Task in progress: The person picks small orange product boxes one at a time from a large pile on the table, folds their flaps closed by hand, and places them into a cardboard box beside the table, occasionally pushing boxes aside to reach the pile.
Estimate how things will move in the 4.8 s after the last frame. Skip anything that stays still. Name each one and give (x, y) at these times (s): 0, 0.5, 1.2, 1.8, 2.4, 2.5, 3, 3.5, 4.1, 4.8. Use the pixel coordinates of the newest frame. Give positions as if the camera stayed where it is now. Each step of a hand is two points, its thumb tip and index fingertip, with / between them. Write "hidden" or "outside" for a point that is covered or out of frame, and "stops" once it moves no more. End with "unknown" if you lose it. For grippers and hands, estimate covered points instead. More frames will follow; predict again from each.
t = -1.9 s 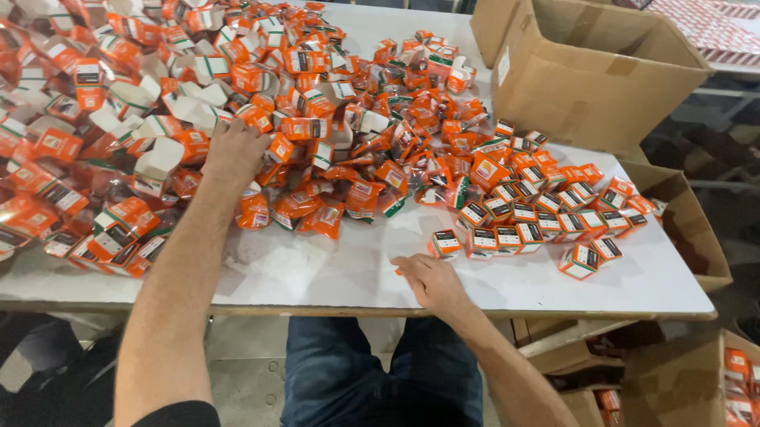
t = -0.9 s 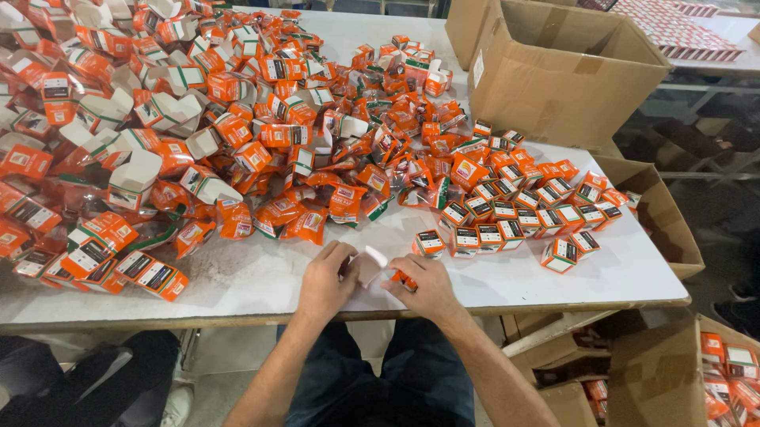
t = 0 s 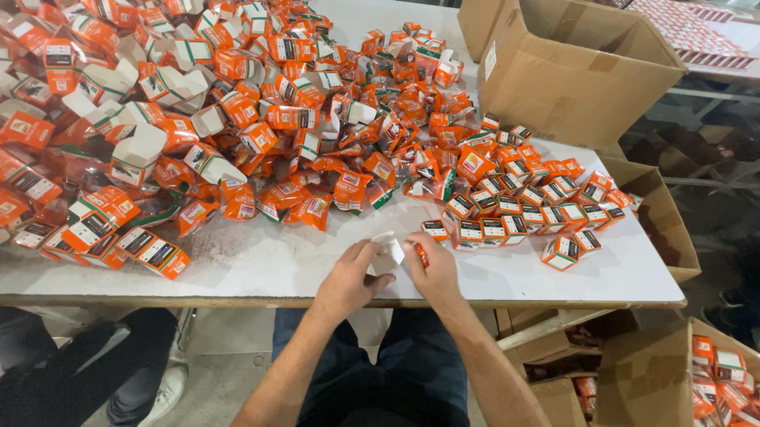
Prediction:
small orange product box: (385, 259) (378, 264) (385, 256) (390, 255) (386, 259) (392, 261) (385, 268) (383, 264) (384, 259) (422, 225)
orange and clear plastic pouch: (420, 254) (407, 258) (386, 265) (389, 255) hidden hidden hidden hidden hidden hidden
orange and clear plastic pouch: (283, 196) (283, 196) (283, 196) (283, 196) (283, 196) (283, 196) (283, 196) (283, 196) (283, 196) (350, 261)
left hand: (392, 280)/(385, 243) (378, 284)/(382, 239) (389, 277)/(385, 254) (388, 283)/(385, 260) (381, 281)/(378, 267) (380, 283)/(376, 266) (377, 284)/(374, 255) (377, 285)/(378, 274) (372, 288)/(374, 261) (217, 159)/(226, 132)
right hand: (406, 244)/(408, 237) (386, 244)/(383, 230) (397, 265)/(388, 251) (394, 254)/(406, 237) (392, 266)/(394, 253) (391, 267)/(397, 241) (387, 273)/(387, 258) (395, 285)/(385, 263) (387, 275)/(392, 267) (341, 270)/(350, 244)

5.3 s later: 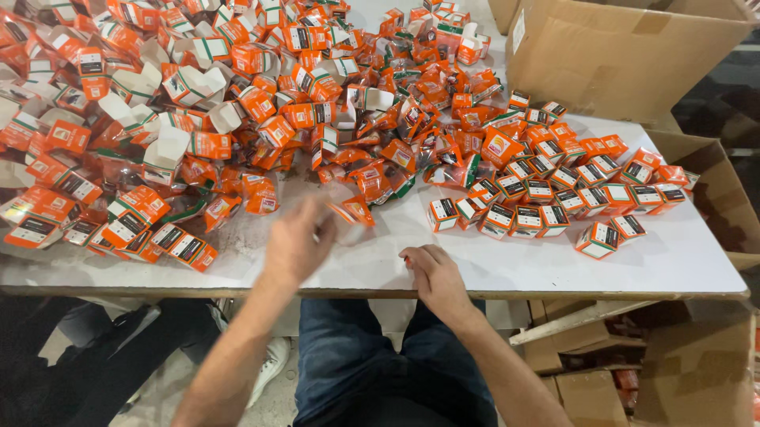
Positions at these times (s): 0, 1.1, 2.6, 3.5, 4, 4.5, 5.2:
small orange product box: (329, 218) (404, 253) (402, 254) (392, 250) (399, 250) (402, 248) (398, 263)
orange and clear plastic pouch: (407, 260) hidden (397, 253) (391, 255) (395, 255) (400, 251) hidden
left hand: (332, 220)/(328, 198) (415, 276)/(399, 243) (401, 280)/(388, 239) (399, 273)/(373, 234) (393, 271)/(378, 244) (399, 278)/(395, 253) (396, 279)/(380, 258)
right hand: (417, 263)/(405, 255) (421, 248)/(421, 235) (409, 280)/(401, 252) (397, 248)/(398, 244) (397, 258)/(395, 245) (409, 260)/(414, 239) (401, 272)/(395, 253)

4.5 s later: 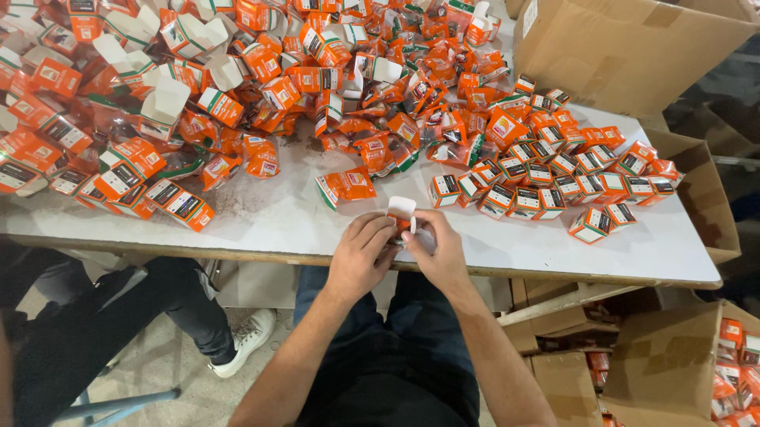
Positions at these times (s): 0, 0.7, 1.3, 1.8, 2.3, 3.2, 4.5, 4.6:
small orange product box: (400, 223) (397, 235) (397, 229) (454, 191) (457, 185) stops
small orange product box: (280, 94) (280, 94) (280, 94) (280, 94) (280, 94) (392, 223) (378, 226) (378, 225)
small orange product box: (470, 186) (470, 186) (470, 186) (479, 173) hidden hidden hidden hidden
orange and clear plastic pouch: (346, 187) (346, 187) (346, 187) (351, 189) (389, 226) (425, 235) (397, 225) (395, 224)
left hand: (396, 252)/(394, 226) (392, 253)/(379, 231) (388, 256)/(390, 239) (347, 211)/(352, 190) (301, 115)/(278, 78) (393, 238)/(385, 201) (376, 245)/(368, 219) (381, 236)/(372, 208)
right hand: (406, 235)/(412, 215) (398, 246)/(394, 227) (398, 250)/(399, 238) (421, 223)/(431, 201) (390, 232)/(390, 217) (411, 224)/(405, 216) (386, 224)/(393, 222) (387, 231)/(398, 213)

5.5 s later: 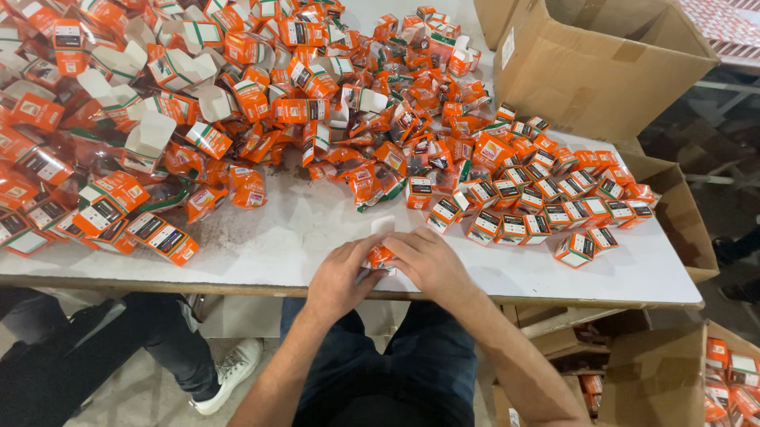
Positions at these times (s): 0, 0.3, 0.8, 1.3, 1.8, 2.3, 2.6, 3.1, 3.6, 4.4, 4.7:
small orange product box: (380, 249) (380, 249) (387, 256) (389, 255) (388, 251) (384, 252) (386, 266) (385, 263) (424, 220) stops
small orange product box: (315, 139) (315, 139) (315, 139) (315, 139) (315, 139) (315, 139) (315, 139) (315, 139) (315, 139) (315, 131) (333, 206)
orange and clear plastic pouch: (362, 184) (362, 184) (362, 184) (362, 184) (362, 184) (362, 184) (362, 184) (362, 184) (362, 184) (350, 244) (367, 255)
left hand: (382, 276)/(377, 233) (381, 274)/(380, 240) (380, 280)/(365, 250) (384, 280)/(386, 255) (386, 274)/(385, 256) (381, 276)/(381, 257) (384, 286)/(371, 270) (383, 283)/(374, 263) (368, 247)/(379, 218) (295, 136)/(292, 133) (311, 204)/(322, 184)
right hand: (391, 266)/(386, 240) (386, 253)/(388, 242) (391, 254)/(389, 249) (397, 254)/(397, 242) (412, 249)/(409, 241) (396, 261)/(391, 248) (396, 269)/(399, 244) (387, 273)/(385, 258) (421, 237)/(428, 219) (339, 265)/(346, 237) (355, 278)/(353, 262)

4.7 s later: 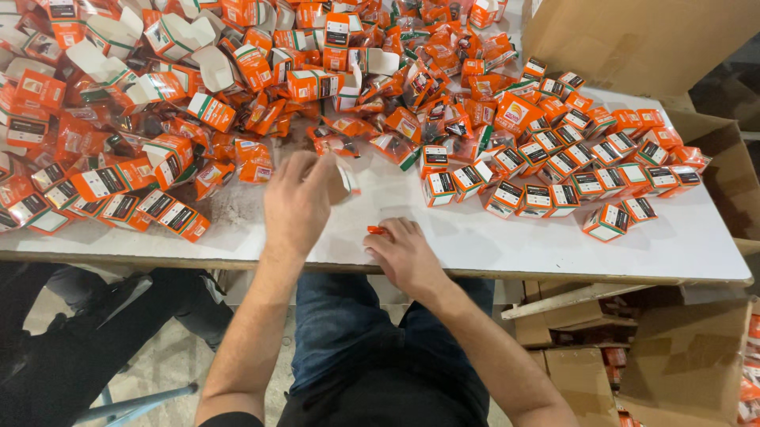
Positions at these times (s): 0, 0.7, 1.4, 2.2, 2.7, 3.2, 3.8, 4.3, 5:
small orange product box: (341, 180) (386, 230) (394, 237) (389, 228) (389, 225) (392, 226) (393, 221) (399, 228) (397, 237)
orange and clear plastic pouch: (378, 231) (427, 244) (410, 227) (390, 236) (390, 231) (391, 228) (393, 223) (402, 225) hidden
left hand: (319, 178)/(330, 157) (379, 235)/(396, 192) (396, 259)/(378, 243) (390, 252)/(391, 214) (391, 250)/(389, 217) (389, 256)/(384, 224) (389, 248)/(389, 234) (394, 250)/(390, 238) (389, 252)/(377, 228)
right hand: (369, 253)/(366, 237) (415, 234)/(411, 228) (410, 223)/(418, 221) (386, 248)/(390, 223) (401, 232)/(403, 220) (399, 236)/(399, 223) (405, 237)/(403, 221) (405, 236)/(416, 209) (406, 249)/(398, 228)

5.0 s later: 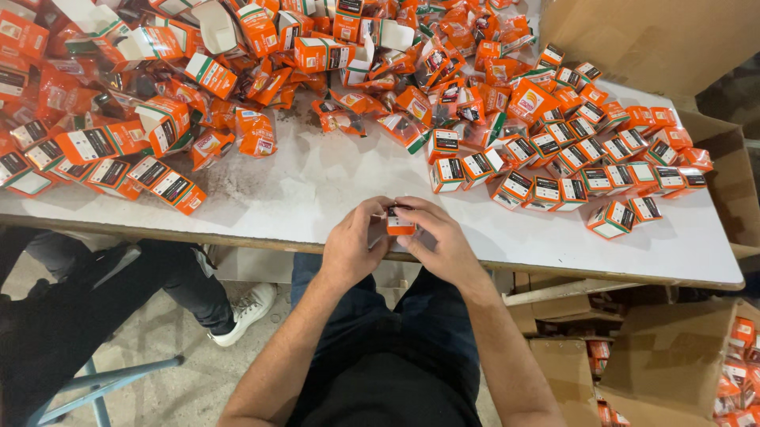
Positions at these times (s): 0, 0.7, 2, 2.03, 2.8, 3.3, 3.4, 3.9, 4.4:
small orange product box: (399, 222) (400, 219) (512, 186) (513, 185) (518, 188) stops
small orange product box: (164, 123) (164, 123) (164, 123) (164, 123) (164, 123) (164, 123) (164, 123) (155, 116) (382, 201)
orange and clear plastic pouch: (338, 119) (338, 119) (338, 119) (338, 119) (380, 164) (397, 222) (405, 216) (432, 211) (416, 212)
small orange product box: hidden hidden hidden hidden (251, 200) (174, 190) (153, 187) (108, 193) (108, 193)
left hand: (389, 237)/(379, 212) (390, 244)/(395, 230) (397, 236)/(395, 229) (397, 237)/(395, 229) (370, 165)/(360, 167) (256, 175)/(267, 141) (258, 160)/(256, 122) (198, 116)/(197, 107) (371, 228)/(399, 202)
right hand: (407, 235)/(401, 213) (408, 237)/(404, 221) (499, 196)/(509, 174) (499, 196)/(509, 174) (487, 202)/(500, 180) (392, 226)/(398, 216) (405, 217)/(404, 199) (430, 203)/(420, 192) (395, 213)/(392, 179)

